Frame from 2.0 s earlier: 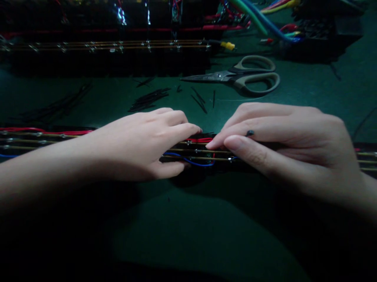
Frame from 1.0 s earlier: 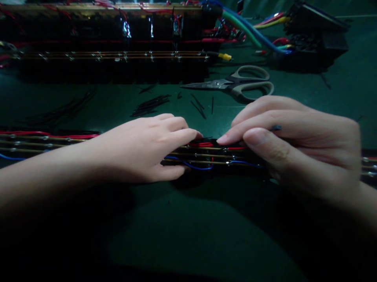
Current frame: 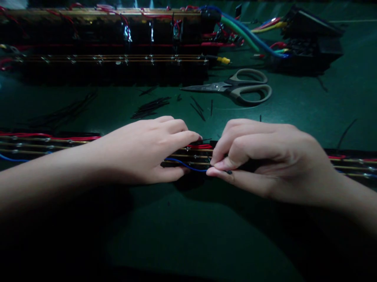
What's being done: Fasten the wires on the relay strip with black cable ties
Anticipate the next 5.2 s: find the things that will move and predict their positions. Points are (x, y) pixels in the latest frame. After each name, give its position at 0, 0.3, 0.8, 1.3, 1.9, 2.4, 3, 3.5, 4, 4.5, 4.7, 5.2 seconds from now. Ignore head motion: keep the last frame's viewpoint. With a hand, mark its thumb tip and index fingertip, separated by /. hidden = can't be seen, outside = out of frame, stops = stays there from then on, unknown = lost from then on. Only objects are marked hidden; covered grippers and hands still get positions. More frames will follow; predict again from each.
black cable tie: (209, 157) (210, 156) (214, 160) (209, 161) (210, 159) (209, 153) hidden hidden hidden (212, 151) (216, 150) (209, 148)
left hand: (183, 164)/(196, 144) (184, 162)/(201, 143) (182, 164)/(197, 146) (181, 164)/(198, 148) (184, 165)/(194, 147) (185, 165)/(192, 147) (175, 161)/(184, 129) (186, 163)/(194, 141) (199, 150)/(200, 151) (200, 140)/(202, 145) stops
right hand: (214, 169)/(233, 177) (216, 163)/(226, 173) (219, 174)/(233, 178) (211, 169)/(224, 176) (211, 164)/(222, 171) (207, 159)/(219, 159) unknown

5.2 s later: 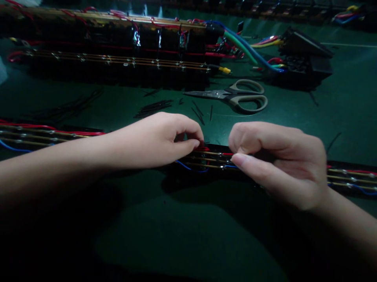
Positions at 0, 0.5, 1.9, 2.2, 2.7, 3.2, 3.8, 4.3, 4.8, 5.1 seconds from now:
black cable tie: (206, 150) hidden hidden hidden (207, 145) (209, 143) (211, 147) (207, 149) (210, 155) (209, 152)
left hand: (198, 142)/(200, 147) (204, 136)/(203, 146) (207, 145)/(196, 159) (205, 138)/(196, 155) (195, 139)/(199, 152) (199, 144)/(206, 149) (201, 144)/(202, 150) (199, 146)/(203, 151) (197, 146)/(203, 151) (199, 150)/(197, 159)
right hand: (229, 156)/(254, 169) (214, 173)/(224, 183) (213, 165)/(218, 171) (216, 171)/(221, 177) (213, 142)/(222, 147) (210, 146)/(215, 146) (221, 148)/(225, 148) (210, 166)/(214, 164) (216, 176)/(219, 181) (206, 169)/(209, 173)

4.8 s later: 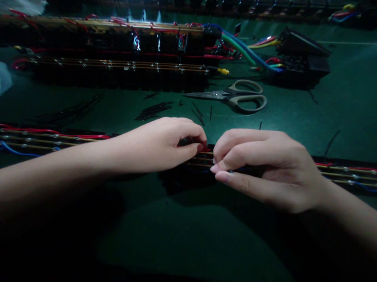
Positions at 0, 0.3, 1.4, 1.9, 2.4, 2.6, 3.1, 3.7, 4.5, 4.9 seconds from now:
black cable tie: (211, 155) (211, 152) (210, 143) (210, 143) (210, 144) (207, 144) (208, 145) (206, 146) (209, 144) (204, 142)
left hand: (199, 146)/(205, 151) (200, 150)/(199, 160) (194, 138)/(202, 147) (196, 141)/(205, 144) (197, 143)/(205, 147) (197, 144)/(205, 145) (199, 135)/(200, 141) (196, 135)/(195, 141) (205, 134)/(202, 139) (204, 147)/(203, 139)
right hand: (218, 176)/(221, 181) (208, 169)/(211, 172) (209, 148)/(215, 144) (208, 152)/(211, 143) (206, 152)/(211, 143) (206, 154)/(213, 146) (206, 167)/(223, 164) (205, 166)/(224, 165) (203, 160)/(216, 158) (206, 166)/(212, 163)

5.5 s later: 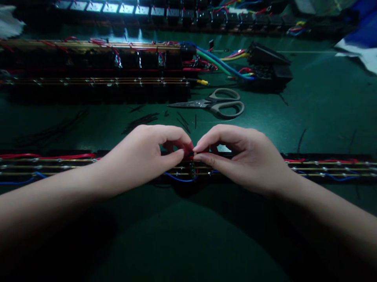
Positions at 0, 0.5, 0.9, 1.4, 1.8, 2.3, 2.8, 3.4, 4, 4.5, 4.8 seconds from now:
black cable tie: (193, 152) (195, 151) (195, 151) (191, 151) (192, 151) (193, 151) (193, 147) (192, 140) hidden hidden hidden
left hand: (183, 151)/(191, 153) (184, 150)/(191, 152) (185, 150)/(191, 152) (186, 151)/(191, 148) (188, 152)/(195, 150) (184, 154)/(191, 160) (185, 152)/(192, 154) (183, 148)/(189, 149) (164, 171)/(168, 157) (128, 152)/(124, 136) (129, 155)/(125, 139)
right hand: (195, 157)/(196, 153) (194, 156)/(196, 149) (195, 157)/(196, 150) (196, 153)/(193, 153) (199, 151)/(197, 154) (202, 147)/(208, 147) (196, 150)/(196, 144) (196, 148)/(194, 141) (184, 171)/(188, 150) (189, 169)/(188, 151) (191, 173)/(188, 154)

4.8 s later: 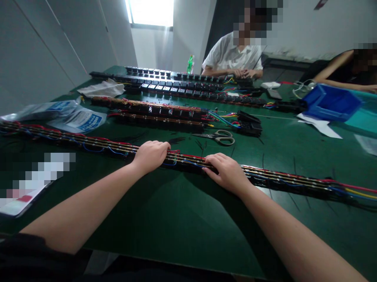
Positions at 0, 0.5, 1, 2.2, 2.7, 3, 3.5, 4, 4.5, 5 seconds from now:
black cable tie: hidden hidden hidden (164, 132) (190, 145) (198, 149) (199, 154) (204, 154) (204, 156) (202, 159)
left hand: (170, 155)/(169, 147) (169, 154)/(168, 147) (148, 136)/(145, 132) (166, 128)/(164, 126) (191, 137)/(186, 134) (195, 143)/(190, 143) (194, 161)/(195, 164) (200, 166)/(201, 166) (197, 165)/(200, 165) (197, 170)/(201, 172)

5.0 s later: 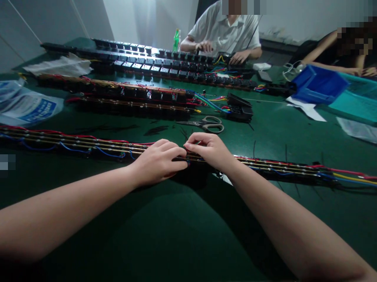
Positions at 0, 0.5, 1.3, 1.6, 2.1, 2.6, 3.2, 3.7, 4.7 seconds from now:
black cable tie: (186, 150) (187, 153) (186, 153) (186, 153) (187, 150) (187, 148) (189, 143) (190, 145) (191, 136)
left hand: (180, 165)/(185, 166) (186, 156)/(185, 157) (186, 156)/(185, 158) (186, 155)/(185, 158) (185, 152)/(183, 156) (186, 153)/(183, 155) (185, 156)/(185, 156) (182, 157)/(183, 158) (185, 163)/(187, 163)
right hand: (183, 144)/(186, 147) (188, 154)/(188, 153) (188, 156)/(189, 155) (188, 156)/(190, 156) (188, 151)/(187, 151) (188, 153)/(188, 151) (189, 154)/(190, 153) (193, 145)/(195, 146) (208, 126)/(209, 120)

